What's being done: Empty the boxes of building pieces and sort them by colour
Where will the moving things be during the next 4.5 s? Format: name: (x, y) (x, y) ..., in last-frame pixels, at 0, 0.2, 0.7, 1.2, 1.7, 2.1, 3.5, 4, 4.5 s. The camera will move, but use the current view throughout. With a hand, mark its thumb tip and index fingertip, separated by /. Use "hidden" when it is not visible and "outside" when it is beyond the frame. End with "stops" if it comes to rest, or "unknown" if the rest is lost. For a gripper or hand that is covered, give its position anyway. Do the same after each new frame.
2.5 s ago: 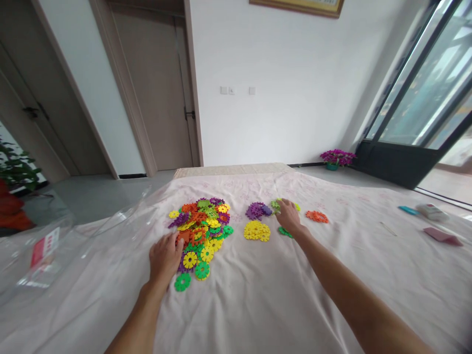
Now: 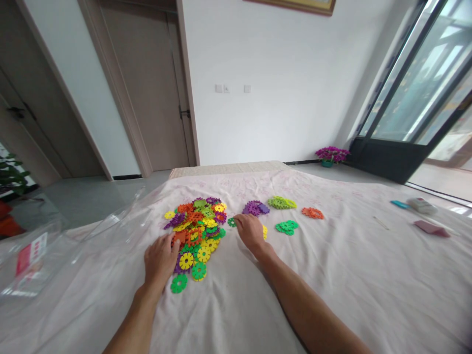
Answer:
green snowflake piece: (232, 222) (261, 209) (285, 224) (286, 225) (286, 225) (286, 225) hidden hidden hidden
right hand: (237, 219)/(235, 221) (267, 208)/(263, 206) (291, 218)/(286, 217) (228, 232)/(227, 233) (222, 232)/(224, 235) (221, 233)/(222, 235) (235, 232)/(232, 230) (198, 281)/(197, 272) (208, 254)/(209, 257)

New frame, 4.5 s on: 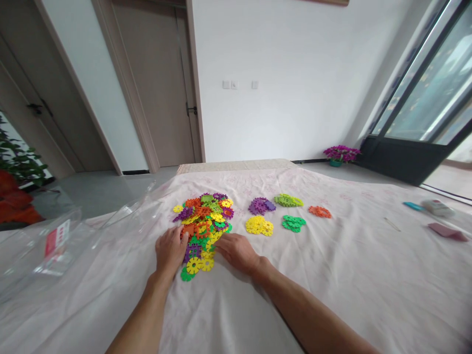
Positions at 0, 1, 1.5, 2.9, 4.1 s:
yellow snowflake piece: (193, 265) (193, 265) (193, 265) (193, 265) (203, 268)
green snowflake piece: hidden hidden hidden (224, 231) (289, 219)
left hand: (185, 233)/(183, 227) (185, 233)/(183, 227) (185, 233)/(183, 227) (185, 233)/(183, 227) (206, 276)/(201, 236)
right hand: (216, 247)/(217, 250) (252, 219)/(249, 219) (226, 237)/(225, 238) (228, 234)/(225, 233) (295, 213)/(288, 208)

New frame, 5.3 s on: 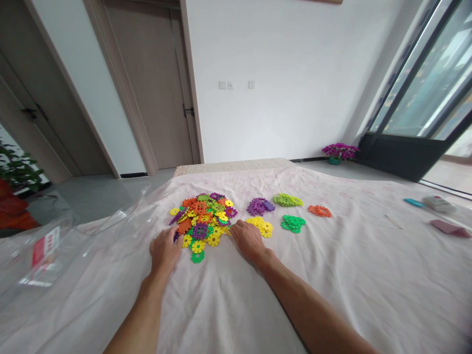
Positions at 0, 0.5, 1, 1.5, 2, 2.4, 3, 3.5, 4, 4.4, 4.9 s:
yellow snowflake piece: (227, 230) (256, 225) hidden hidden hidden hidden hidden hidden hidden hidden hidden
yellow snowflake piece: hidden hidden (218, 232) (226, 227) (258, 224) hidden hidden hidden hidden hidden hidden
purple snowflake piece: hidden hidden hidden hidden hidden hidden (225, 224) (244, 213) (261, 206) (261, 205) hidden
green snowflake piece: hidden hidden hidden hidden hidden hidden hidden (229, 233) (229, 233) (229, 231) (256, 211)
right hand: (231, 229)/(234, 235) (260, 220)/(261, 224) (218, 240)/(218, 231) (235, 227)/(235, 231) (264, 223)/(264, 225) (241, 229)/(238, 230) (233, 228)/(228, 226) (250, 211)/(251, 207) (262, 206)/(265, 200) (229, 233)/(233, 230) (260, 210)/(259, 209)

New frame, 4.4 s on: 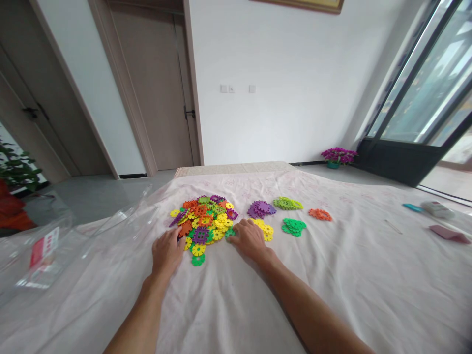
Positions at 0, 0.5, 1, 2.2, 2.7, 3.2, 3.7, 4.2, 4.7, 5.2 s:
green snowflake piece: (230, 234) (257, 215) (288, 223) (292, 225) hidden hidden hidden hidden hidden hidden
purple snowflake piece: (201, 235) (201, 235) (201, 235) (218, 239) (262, 209) (261, 207) hidden hidden hidden hidden
yellow snowflake piece: hidden hidden hidden hidden hidden (220, 230) (225, 227) (251, 225) hidden hidden
left hand: (181, 237)/(181, 228) (181, 237)/(181, 228) (182, 237)/(181, 228) (202, 237)/(203, 237) (188, 234)/(193, 231) (183, 234)/(180, 225) (186, 235)/(184, 226) stops
right hand: (230, 236)/(234, 233) (261, 213)/(260, 212) (293, 218)/(292, 216) (228, 237)/(228, 235) (267, 210)/(267, 205) (229, 235)/(224, 227) (231, 227)/(230, 230) (256, 219)/(253, 218) (238, 228)/(236, 228) (222, 235)/(224, 236)

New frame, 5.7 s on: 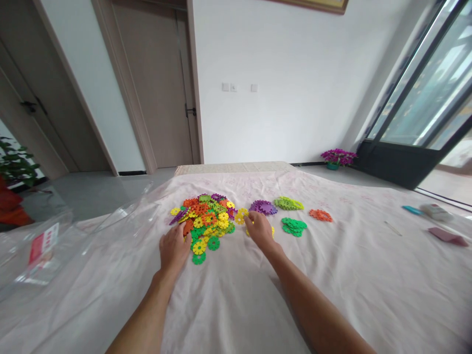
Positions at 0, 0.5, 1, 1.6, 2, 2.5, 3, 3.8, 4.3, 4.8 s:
yellow snowflake piece: (242, 216) (258, 225) (259, 227) hidden hidden hidden hidden hidden hidden hidden
green snowflake piece: (213, 243) (213, 243) (213, 243) (215, 242) (251, 210) (290, 221) (294, 223) hidden hidden hidden
orange snowflake piece: hidden hidden (188, 227) (188, 227) (188, 227) (188, 227) (195, 229) (212, 239) (231, 231) (305, 207)
left hand: (187, 233)/(185, 223) (187, 233)/(185, 223) (187, 233)/(186, 223) (187, 233)/(185, 223) (187, 233)/(185, 224) (187, 233)/(185, 223) (193, 235)/(194, 223) (206, 244)/(212, 237) (205, 239)/(207, 228) (186, 234)/(188, 228)
right hand: (248, 217)/(248, 224) (265, 219)/(267, 225) (228, 236)/(224, 232) (220, 245)/(218, 244) (256, 214)/(252, 208) (300, 213)/(298, 208) (250, 223)/(240, 218) (223, 238)/(221, 231) (235, 228)/(232, 231) (311, 206)/(311, 206)

